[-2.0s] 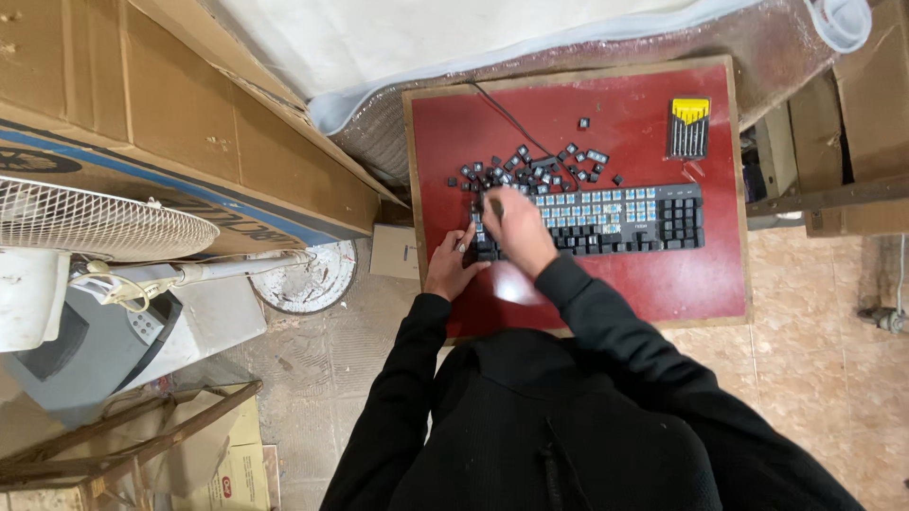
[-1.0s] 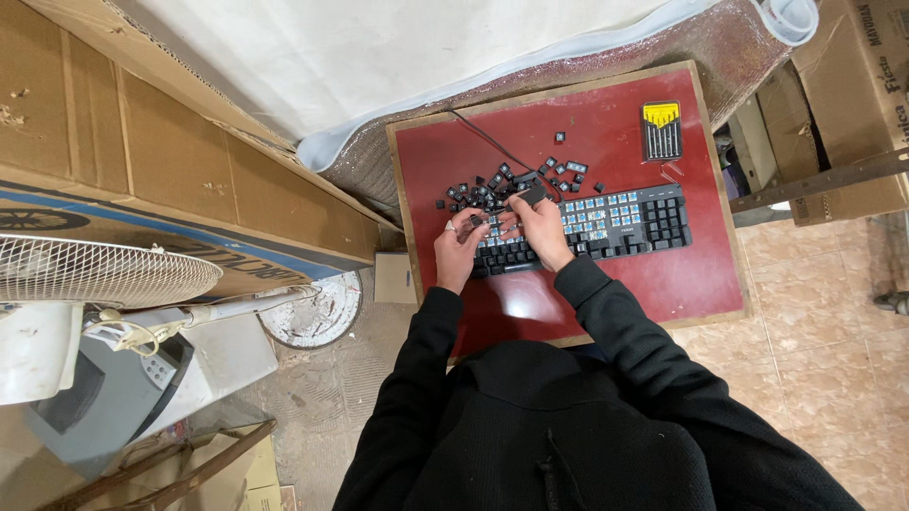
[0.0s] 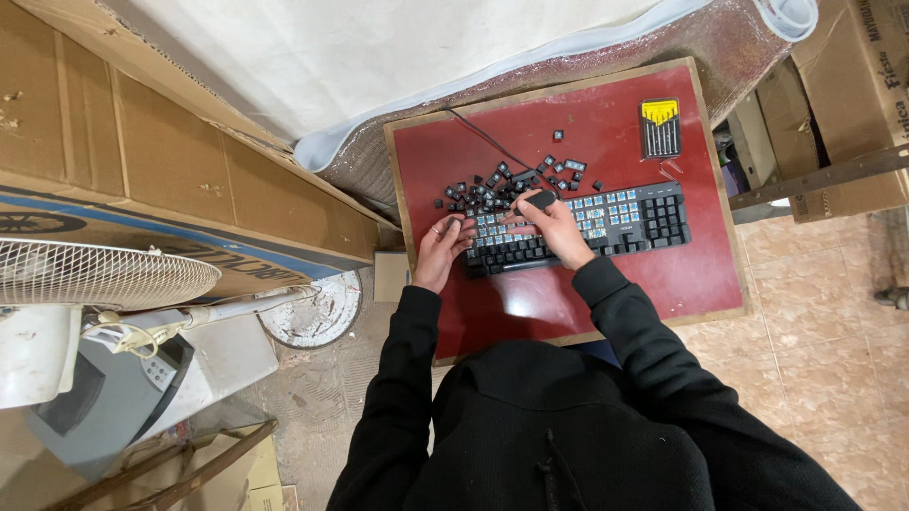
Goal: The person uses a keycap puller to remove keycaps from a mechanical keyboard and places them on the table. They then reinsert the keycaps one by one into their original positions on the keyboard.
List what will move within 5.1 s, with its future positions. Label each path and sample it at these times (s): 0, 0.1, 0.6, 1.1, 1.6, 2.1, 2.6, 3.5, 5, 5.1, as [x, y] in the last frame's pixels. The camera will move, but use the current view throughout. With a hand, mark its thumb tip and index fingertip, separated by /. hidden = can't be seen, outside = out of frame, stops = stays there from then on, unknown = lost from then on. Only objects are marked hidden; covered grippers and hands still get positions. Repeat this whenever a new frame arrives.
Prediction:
black-handled wire keycap puller: [535, 203] [531, 207] [500, 245] [485, 242] [490, 212] [516, 199] [513, 206] [526, 242] [524, 226] [524, 226]
left hand: [458, 221]/[463, 213] [459, 219]/[458, 209] [466, 213]/[461, 196] [485, 277]/[459, 220] [484, 275]/[463, 221] [471, 225]/[473, 211] [465, 222]/[470, 212] [471, 229]/[475, 221] [483, 252]/[480, 246] [483, 252]/[479, 246]
right hand: [515, 202]/[509, 201] [513, 212]/[509, 209] [491, 248]/[486, 243] [479, 247]/[478, 242] [479, 216]/[476, 213] [497, 205]/[494, 200] [495, 206]/[491, 203] [512, 229]/[504, 230] [518, 236]/[513, 225] [518, 236]/[513, 225]

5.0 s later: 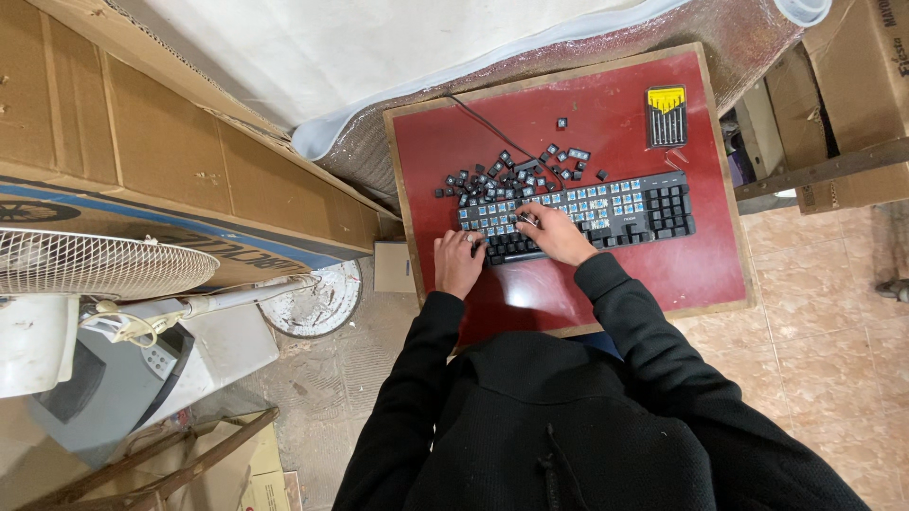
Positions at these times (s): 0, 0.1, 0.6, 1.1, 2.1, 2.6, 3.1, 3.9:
black-handled wire keycap puller: [527, 219] [527, 219] [528, 219] [528, 220] [523, 223] [520, 230] [526, 236] [543, 261]
left hand: [485, 245]/[482, 239] [484, 245]/[481, 239] [486, 245]/[483, 242] [486, 241]/[482, 245] [515, 223]/[517, 208] [505, 225]/[513, 211] [504, 227]/[506, 226] [510, 231]/[507, 225]

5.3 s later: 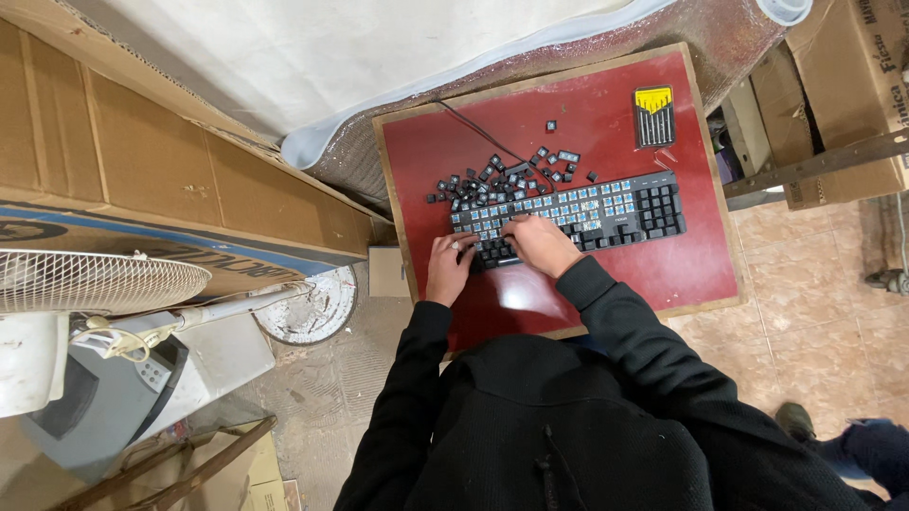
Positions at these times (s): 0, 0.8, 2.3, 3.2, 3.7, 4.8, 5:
black-handled wire keycap puller: [516, 220] [490, 234] [533, 218] [582, 218] [601, 203] [505, 236] [496, 246]
black keycap: hidden hidden [489, 237] [509, 225] [491, 210] hidden hidden
left hand: [472, 248]/[476, 237] [489, 267]/[481, 236] [489, 237]/[494, 225] [529, 232]/[526, 232] [502, 211]/[506, 201] [482, 244]/[472, 225] [481, 243]/[472, 226]
right hand: [509, 237]/[505, 238] [483, 243]/[487, 237] [500, 227]/[504, 226] [548, 221]/[548, 219] [569, 207]/[568, 208] [498, 243]/[498, 237] [496, 249]/[495, 244]

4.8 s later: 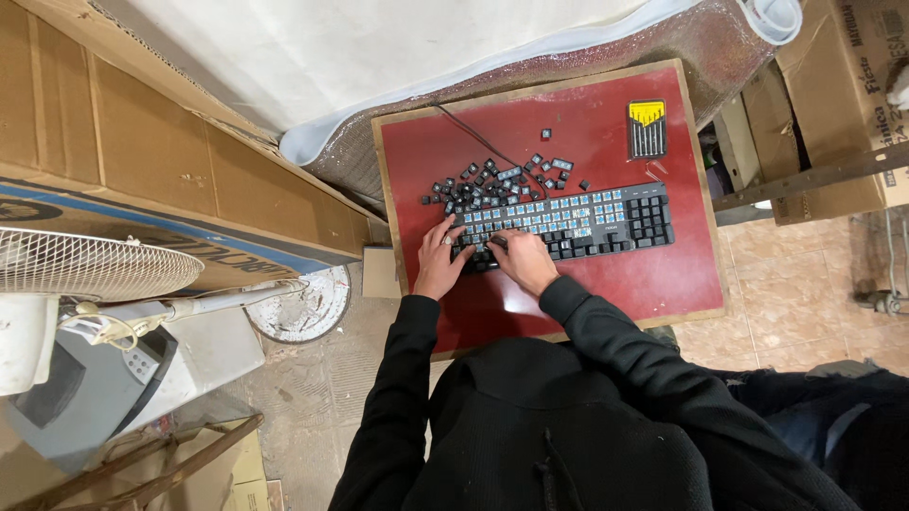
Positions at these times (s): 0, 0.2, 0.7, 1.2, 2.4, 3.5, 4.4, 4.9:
black-handled wire keycap puller: [497, 240] [488, 249] [495, 242] [513, 231] [568, 242] [546, 250] [509, 241] [515, 246]
left hand: [474, 246]/[465, 228] [473, 245]/[465, 229] [480, 262]/[464, 230] [482, 275]/[466, 226] [514, 225]/[521, 226] [486, 192]/[497, 173] [494, 266]/[467, 223] [488, 276]/[469, 226]
right hand: [490, 246]/[490, 241] [488, 252]/[487, 247] [489, 249]/[493, 246] [503, 236]/[502, 236] [534, 236]/[534, 233] [529, 252]/[528, 242] [501, 249]/[507, 245] [503, 249]/[503, 246]

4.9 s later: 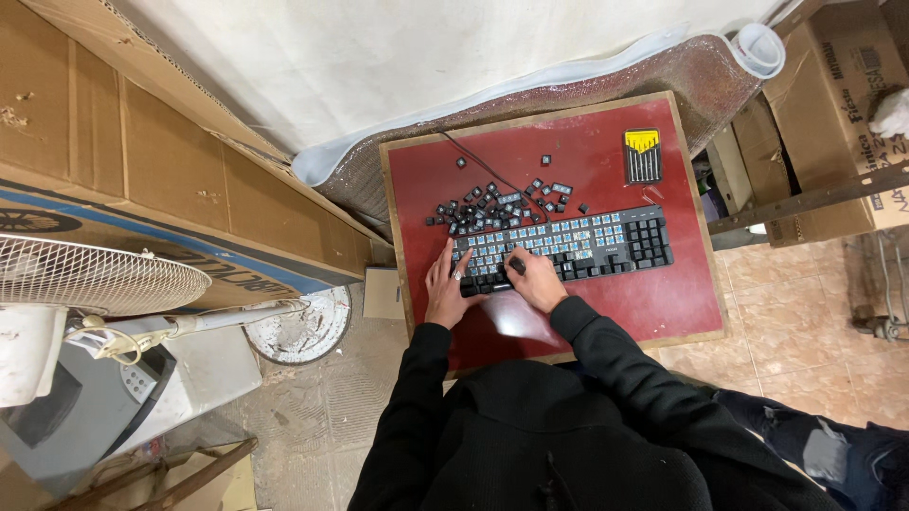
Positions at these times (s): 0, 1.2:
black-handled wire keycap puller: [516, 265] [548, 248]
left hand: [489, 295]/[471, 246] [509, 251]/[508, 243]
right hand: [504, 269]/[504, 265] [519, 248]/[521, 243]

